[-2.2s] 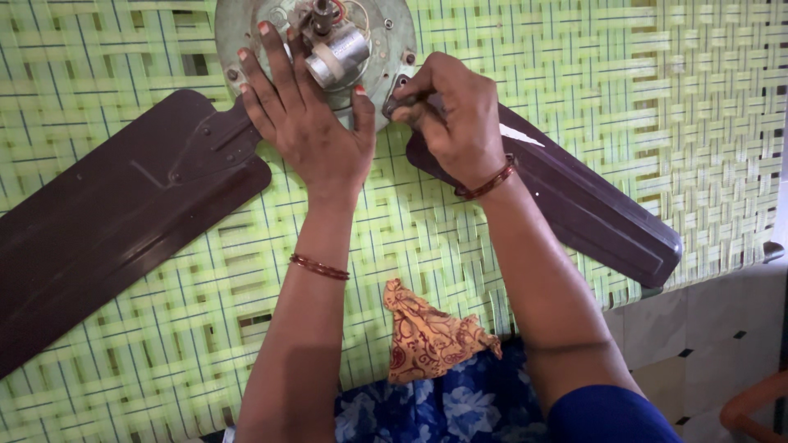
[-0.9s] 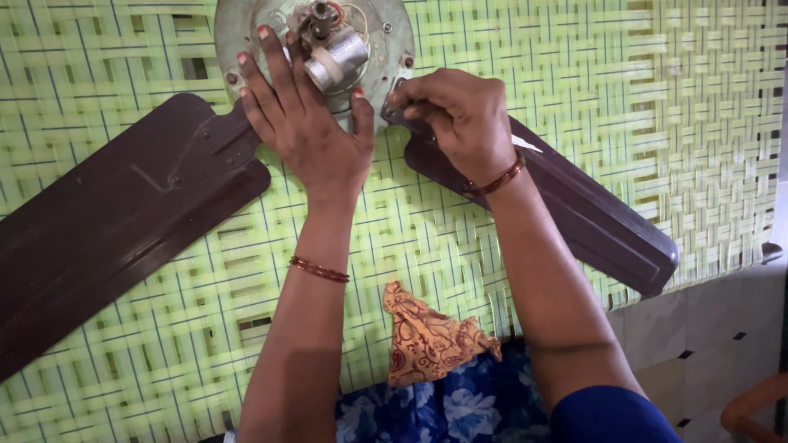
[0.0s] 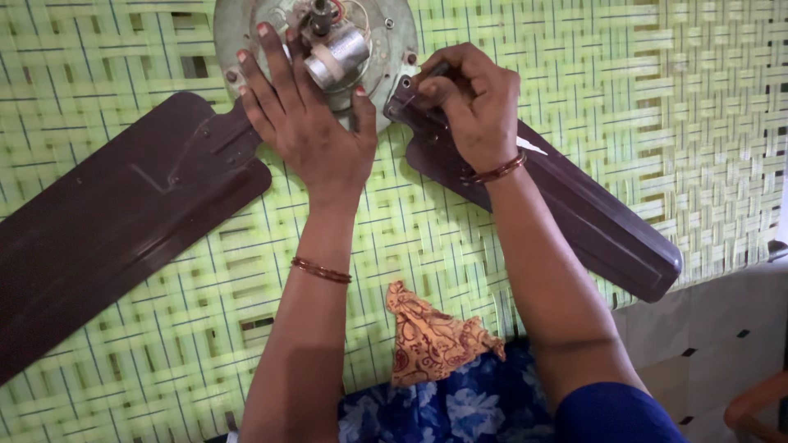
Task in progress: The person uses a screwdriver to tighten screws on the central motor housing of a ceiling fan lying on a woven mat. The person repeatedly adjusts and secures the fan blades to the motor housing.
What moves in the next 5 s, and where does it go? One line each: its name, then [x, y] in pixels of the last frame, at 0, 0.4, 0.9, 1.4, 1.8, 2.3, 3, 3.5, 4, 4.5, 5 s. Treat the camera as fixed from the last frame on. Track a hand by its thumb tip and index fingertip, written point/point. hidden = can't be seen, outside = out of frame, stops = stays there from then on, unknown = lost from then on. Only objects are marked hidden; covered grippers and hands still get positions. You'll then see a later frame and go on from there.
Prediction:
small black-handled screwdriver: [431, 78] [432, 86] [424, 87] [417, 98] [408, 107] [405, 114] [418, 93] [426, 84] [434, 81] stops
right hand: [433, 76]/[429, 68] [435, 68]/[440, 68] [417, 87]/[418, 68] [417, 95]/[390, 87] [412, 107]/[394, 105] [413, 115]/[403, 105] [418, 95]/[404, 91] [422, 89]/[416, 78] [438, 78]/[428, 71] [445, 70]/[439, 66] [445, 70]/[439, 64]

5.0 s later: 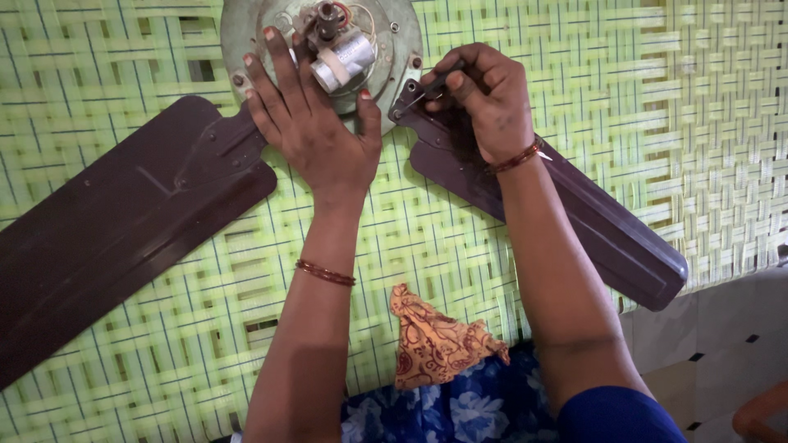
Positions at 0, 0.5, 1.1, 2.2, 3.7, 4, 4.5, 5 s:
small black-handled screwdriver: [437, 84] [424, 93] [413, 106] [421, 105] [461, 60] [462, 62] [464, 67] [456, 86]
right hand: [446, 69]/[440, 63] [419, 97]/[409, 72] [424, 107]/[404, 104] [397, 102]/[413, 101] [471, 55]/[472, 48] [469, 55]/[462, 54] [450, 61]/[459, 61] [433, 91]/[441, 79]

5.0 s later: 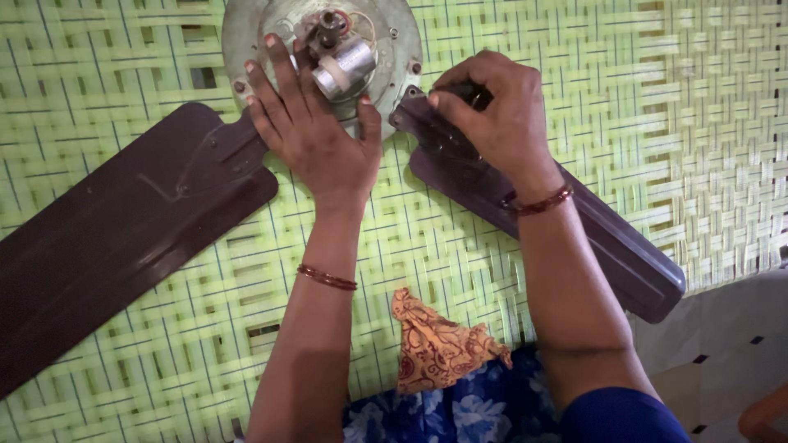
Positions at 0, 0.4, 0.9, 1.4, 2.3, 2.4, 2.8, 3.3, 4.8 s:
small black-handled screwdriver: [458, 92] [447, 107] [431, 107] [418, 105] [416, 113] [416, 113] [421, 110] [416, 111] [434, 89]
right hand: [435, 98]/[443, 85] [428, 117]/[438, 100] [413, 112]/[413, 103] [418, 101]/[408, 84] [433, 107]/[412, 112] [429, 111]/[407, 114] [425, 108]/[409, 111] [421, 110]/[402, 110] [452, 74]/[438, 69]

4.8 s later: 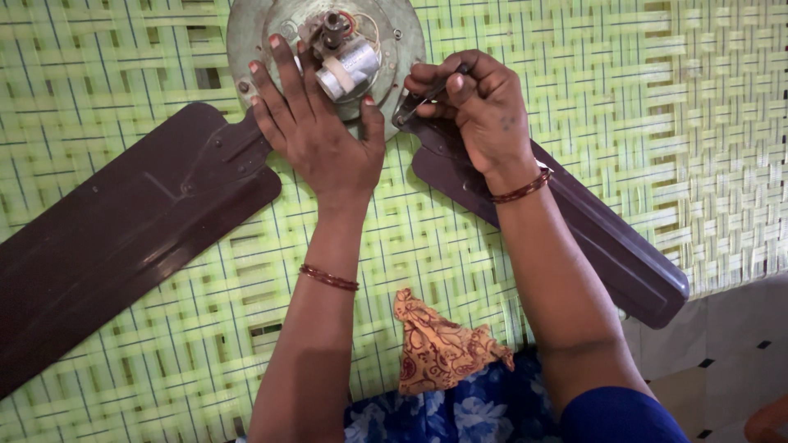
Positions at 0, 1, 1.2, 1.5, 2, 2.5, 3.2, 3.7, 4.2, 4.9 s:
small black-handled screwdriver: [436, 90] [418, 109] [416, 111] [418, 111] [418, 113] [437, 96] [444, 91] [446, 90] [435, 96] [427, 102]
right hand: [454, 75]/[440, 70] [414, 111]/[400, 105] [414, 109]/[402, 106] [414, 110]/[404, 107] [418, 111]/[406, 108] [425, 102]/[437, 87] [429, 88]/[442, 90] [429, 90]/[443, 94] [408, 98]/[423, 93] [422, 103]/[405, 74]

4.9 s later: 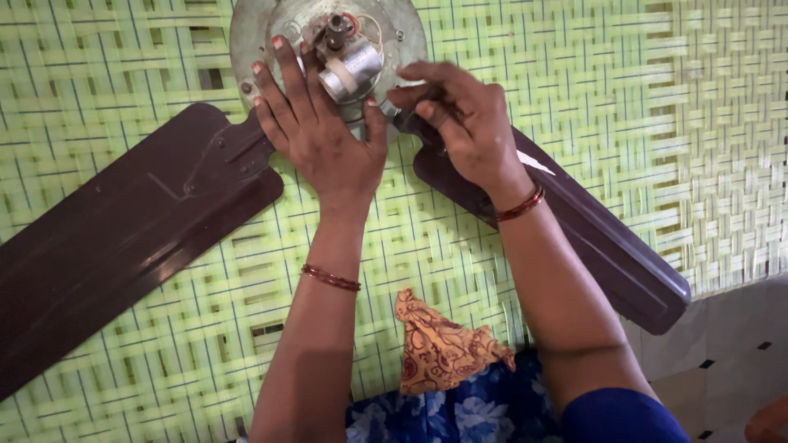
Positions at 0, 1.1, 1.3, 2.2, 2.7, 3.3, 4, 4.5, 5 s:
small black-handled screwdriver: [428, 103] [419, 116] [418, 116] [443, 96] [444, 95] [431, 108] [418, 114] [420, 109] [419, 106]
right hand: [424, 104]/[406, 76] [424, 117]/[402, 116] [421, 115]/[401, 116] [439, 97]/[440, 88] [443, 94]/[445, 90] [424, 110]/[422, 107] [422, 118]/[399, 114] [422, 116]/[402, 111] [414, 107]/[402, 104]

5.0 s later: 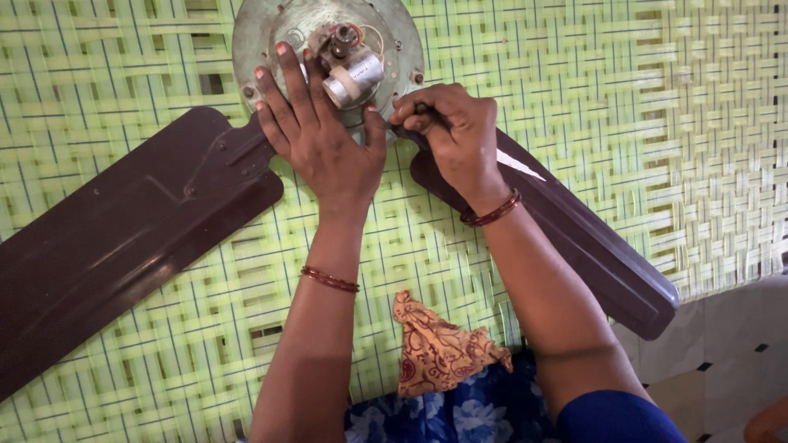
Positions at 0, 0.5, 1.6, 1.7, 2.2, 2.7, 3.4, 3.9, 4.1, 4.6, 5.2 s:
small black-handled screwdriver: [419, 110] [423, 121] [444, 104] [446, 106] [461, 96] [462, 88] [467, 88] [471, 95] [468, 104] [471, 104] [476, 99]
ceiling fan with brown blades: [327, 64] [327, 66] [330, 68] [330, 69] [344, 70] [343, 68] [339, 64] [350, 70] [349, 71] [352, 81] [349, 83]
left hand: [366, 103]/[307, 55] [365, 100]/[305, 52] [275, 76]/[260, 42] [234, 59]/[232, 59] [271, 75]/[258, 106] [293, 93]/[268, 114] [289, 87]/[261, 88] [354, 104]/[316, 14] [407, 115]/[334, 10] [403, 123]/[337, 34] [407, 122]/[328, 36]
right hand: [414, 111]/[402, 108] [419, 121]/[409, 110] [457, 84]/[448, 85] [456, 87]/[446, 86] [466, 77]/[469, 73] [463, 71]/[469, 63] [475, 59]/[479, 62] [474, 76]/[484, 78] [462, 91]/[478, 94] [445, 103]/[461, 101] [459, 100]/[464, 94]

